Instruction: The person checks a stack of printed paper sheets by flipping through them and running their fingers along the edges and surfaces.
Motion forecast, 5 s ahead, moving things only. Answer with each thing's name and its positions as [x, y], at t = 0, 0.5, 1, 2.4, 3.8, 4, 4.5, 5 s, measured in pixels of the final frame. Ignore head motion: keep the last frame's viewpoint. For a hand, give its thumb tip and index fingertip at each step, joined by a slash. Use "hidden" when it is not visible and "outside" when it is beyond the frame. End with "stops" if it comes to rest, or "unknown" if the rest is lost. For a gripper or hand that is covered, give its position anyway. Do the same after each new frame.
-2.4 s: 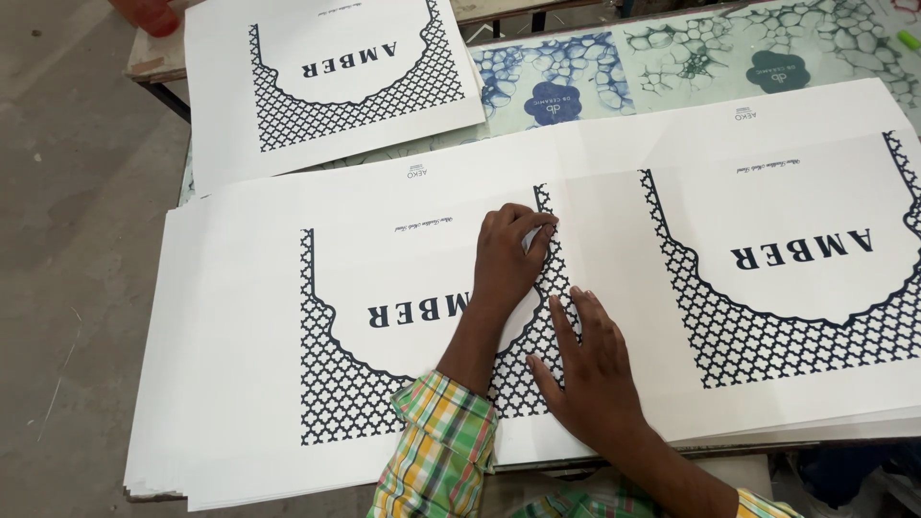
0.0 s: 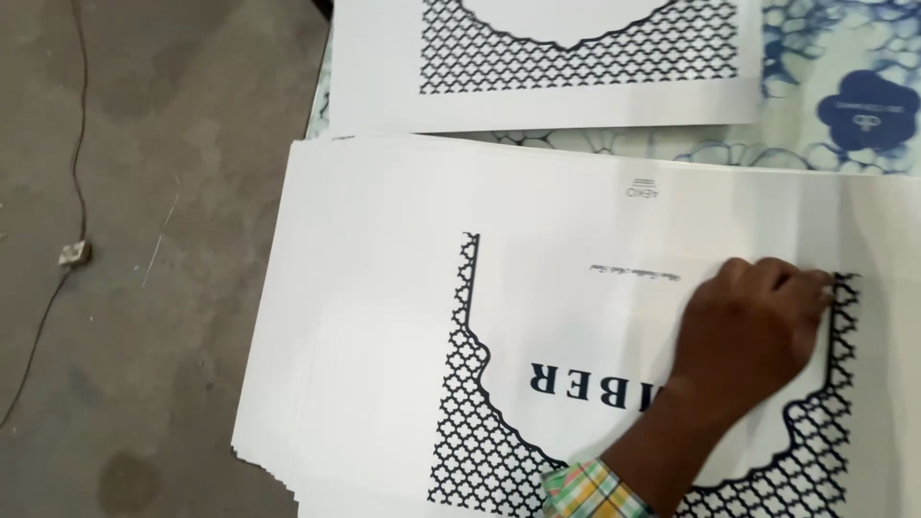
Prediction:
left hand: [822, 304]/[813, 299] [824, 314]/[822, 304] [803, 332]/[837, 311] [828, 366]/[843, 310] [825, 363]/[842, 313] [820, 361]/[834, 312] [827, 362]/[832, 319] [827, 364]/[834, 320]

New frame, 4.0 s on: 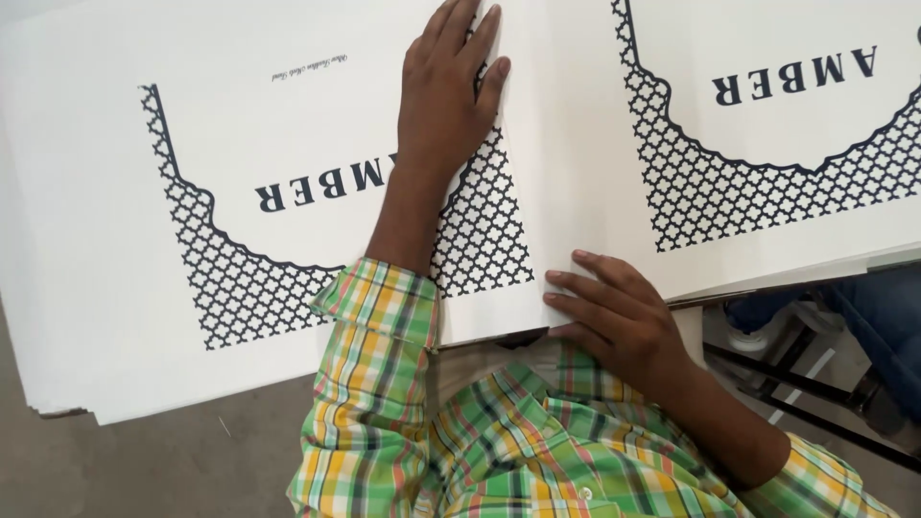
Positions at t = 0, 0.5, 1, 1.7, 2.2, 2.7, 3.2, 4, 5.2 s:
left hand: [501, 63]/[491, 11] [505, 62]/[494, 19] [506, 63]/[494, 20] [507, 67]/[494, 6] [509, 71]/[495, 7] [510, 78]/[492, 15] [507, 81]/[480, 13] [483, 73]/[474, 10] outside
right hand: [553, 329]/[552, 296] [556, 329]/[555, 298] [559, 330]/[556, 298] [555, 334]/[555, 302] [552, 337]/[546, 304] [535, 40]/outside [491, 4]/outside [543, 114]/[493, 54] [525, 252]/[529, 198]

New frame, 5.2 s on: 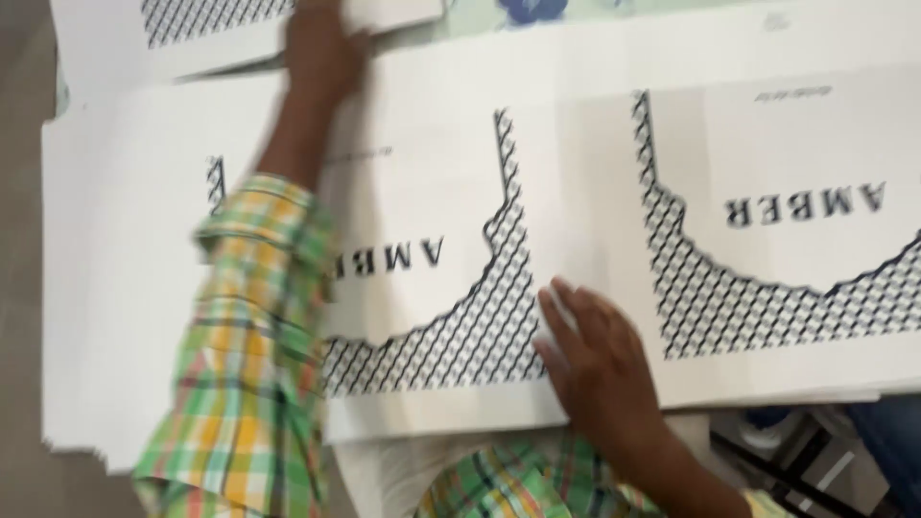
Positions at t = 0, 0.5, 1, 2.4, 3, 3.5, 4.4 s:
white AMBER printed sheet: [237, 26] outside outside [413, 268] [332, 269] [332, 273] [348, 272]
left hand: [374, 43]/[349, 21] [214, 8]/[227, 14] outside [378, 504]/[341, 464] [271, 337]/[220, 313] [263, 339]/[214, 314] [544, 190]/[537, 141]
right hand: [540, 345]/[548, 295] [536, 340]/[544, 292] [537, 337]/[547, 289] [519, 326]/[534, 256] [501, 349]/[519, 272] [497, 351]/[509, 278] [494, 337]/[528, 274]

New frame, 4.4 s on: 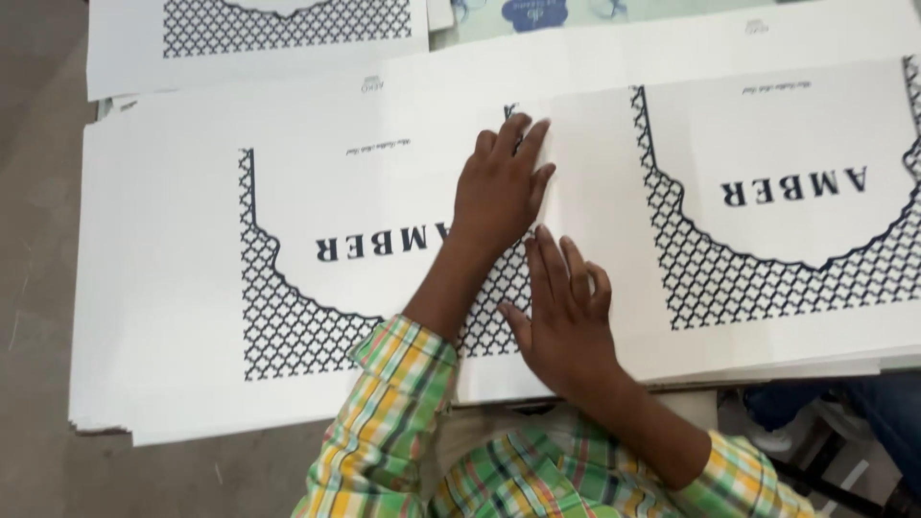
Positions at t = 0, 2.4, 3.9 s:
white AMBER printed sheet: [367, 245] [379, 271] [379, 271]

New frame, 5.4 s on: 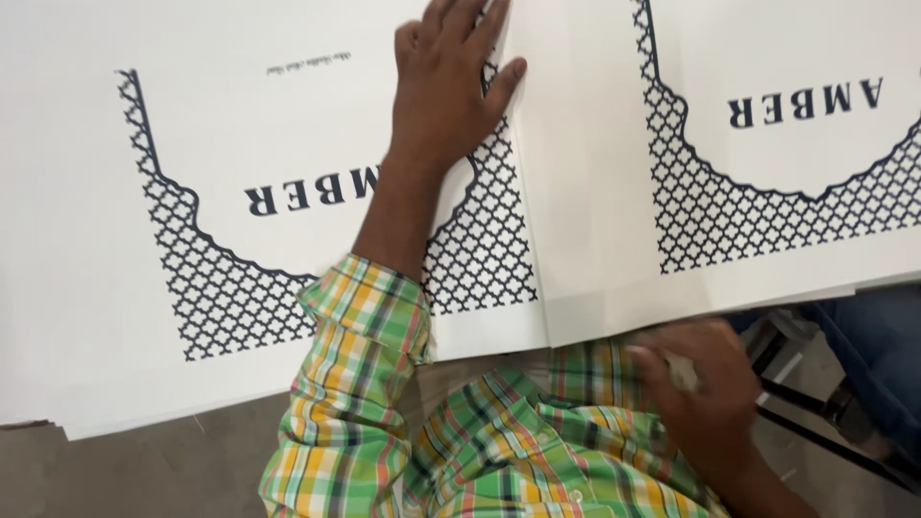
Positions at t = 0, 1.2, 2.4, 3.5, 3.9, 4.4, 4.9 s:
white AMBER printed sheet: outside outside outside outside outside outside [294, 59]
left hand: [518, 69]/outside [518, 66]/outside [508, 48]/outside outside outside outside [258, 231]/[279, 186]
right hand: [645, 356]/[658, 353] [570, 354]/[560, 314] unknown

